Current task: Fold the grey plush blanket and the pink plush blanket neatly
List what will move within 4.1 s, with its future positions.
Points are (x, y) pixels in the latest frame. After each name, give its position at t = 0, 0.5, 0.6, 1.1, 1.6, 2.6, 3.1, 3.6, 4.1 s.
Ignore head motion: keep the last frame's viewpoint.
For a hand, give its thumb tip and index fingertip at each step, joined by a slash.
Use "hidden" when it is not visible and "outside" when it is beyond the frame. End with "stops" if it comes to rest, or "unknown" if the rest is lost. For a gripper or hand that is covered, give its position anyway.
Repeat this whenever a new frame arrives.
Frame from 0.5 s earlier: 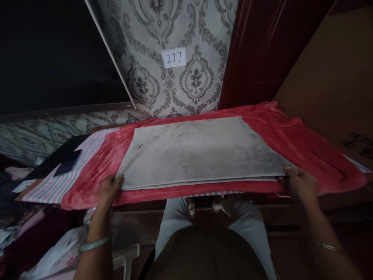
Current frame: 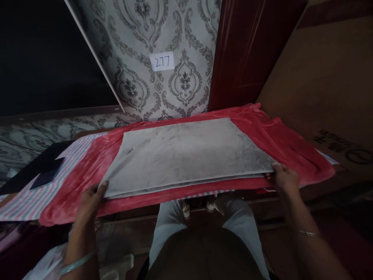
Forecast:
left hand: (109, 182)/(108, 190) (109, 183)/(107, 191) (109, 184)/(107, 192) (170, 182)/(170, 178) (168, 184)/(171, 184) (147, 192)/(152, 187) (112, 197)/(116, 197) (103, 191)/(100, 183) (141, 168)/(138, 157)
right hand: (270, 163)/(271, 166) (270, 166)/(270, 168) (270, 167)/(272, 170) (211, 175)/(208, 176) (198, 180)/(194, 180) (179, 190)/(172, 179) stops

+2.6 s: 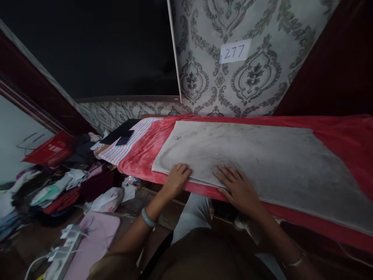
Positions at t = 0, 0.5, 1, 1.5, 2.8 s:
left hand: (187, 175)/(192, 173) (162, 167)/(164, 169) (155, 161)/(154, 154) (187, 152)/(186, 142) (181, 163)/(175, 152)

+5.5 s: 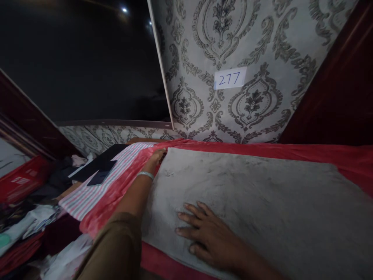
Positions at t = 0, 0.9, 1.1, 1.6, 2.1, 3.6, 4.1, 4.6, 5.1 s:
grey plush blanket: hidden (259, 214) (247, 205) stops
right hand: (190, 255)/(174, 235) (186, 255)/(177, 231) (187, 252)/(177, 227) (225, 202)/(222, 183) (247, 201)/(244, 183) (285, 162)/(287, 154) (287, 163)/(291, 156) (286, 164)/(291, 158) (286, 162)/(292, 155)

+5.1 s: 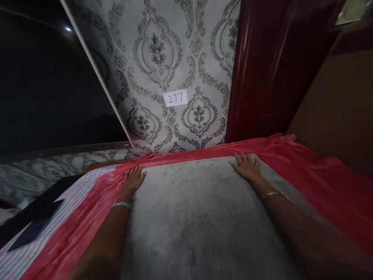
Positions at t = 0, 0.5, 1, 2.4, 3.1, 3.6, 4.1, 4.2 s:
left hand: (144, 172)/(141, 166) (143, 171)/(141, 165) (143, 170)/(141, 164) (194, 209)/(193, 193) (198, 271)/(196, 232) (192, 276)/(192, 244) (184, 277)/(189, 265) outside/(188, 278)
right hand: (230, 161)/(234, 154) (197, 166)/(198, 158) (252, 161)/(255, 155) (306, 218)/(299, 198) (285, 251)/(282, 224) (303, 275)/(293, 240) (264, 264)/(248, 231) (232, 250)/(221, 222)

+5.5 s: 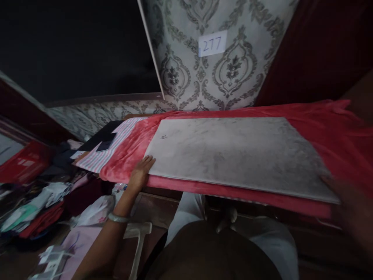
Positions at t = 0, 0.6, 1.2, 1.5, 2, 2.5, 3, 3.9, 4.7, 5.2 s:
left hand: (144, 171)/(156, 160) (143, 172)/(150, 163) (216, 160)/(217, 145) (214, 170)/(217, 152) (188, 166)/(188, 150) (186, 143)/(183, 133) (175, 143)/(173, 136) (170, 137)/(166, 130) (170, 141)/(170, 136) (168, 150)/(167, 141)
right hand: (328, 197)/(323, 175) (342, 202)/(324, 184) (229, 155)/(226, 141) (227, 163)/(225, 149) (245, 166)/(245, 151) (268, 146)/(270, 136) (257, 149)/(257, 140) (269, 141)/(273, 131) (276, 150)/(277, 141) (281, 169)/(280, 156)

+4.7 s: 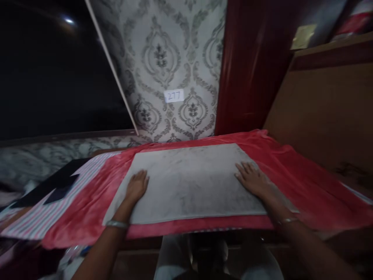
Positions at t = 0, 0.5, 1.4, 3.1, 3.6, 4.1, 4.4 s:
grey plush blanket: (191, 183) (191, 183) (191, 183) (196, 179) (205, 179) stops
left hand: (145, 178)/(145, 172) (143, 189)/(141, 179) (123, 226)/(123, 206) (171, 163)/(174, 157) (195, 184)/(200, 174) (196, 200)/(200, 182) (197, 198)/(203, 180)
right hand: (236, 174)/(236, 165) (243, 191)/(240, 179) (255, 216)/(251, 197) (229, 192)/(224, 184) (227, 186)/(222, 180) (194, 158)/(195, 156) (192, 159)/(193, 149)

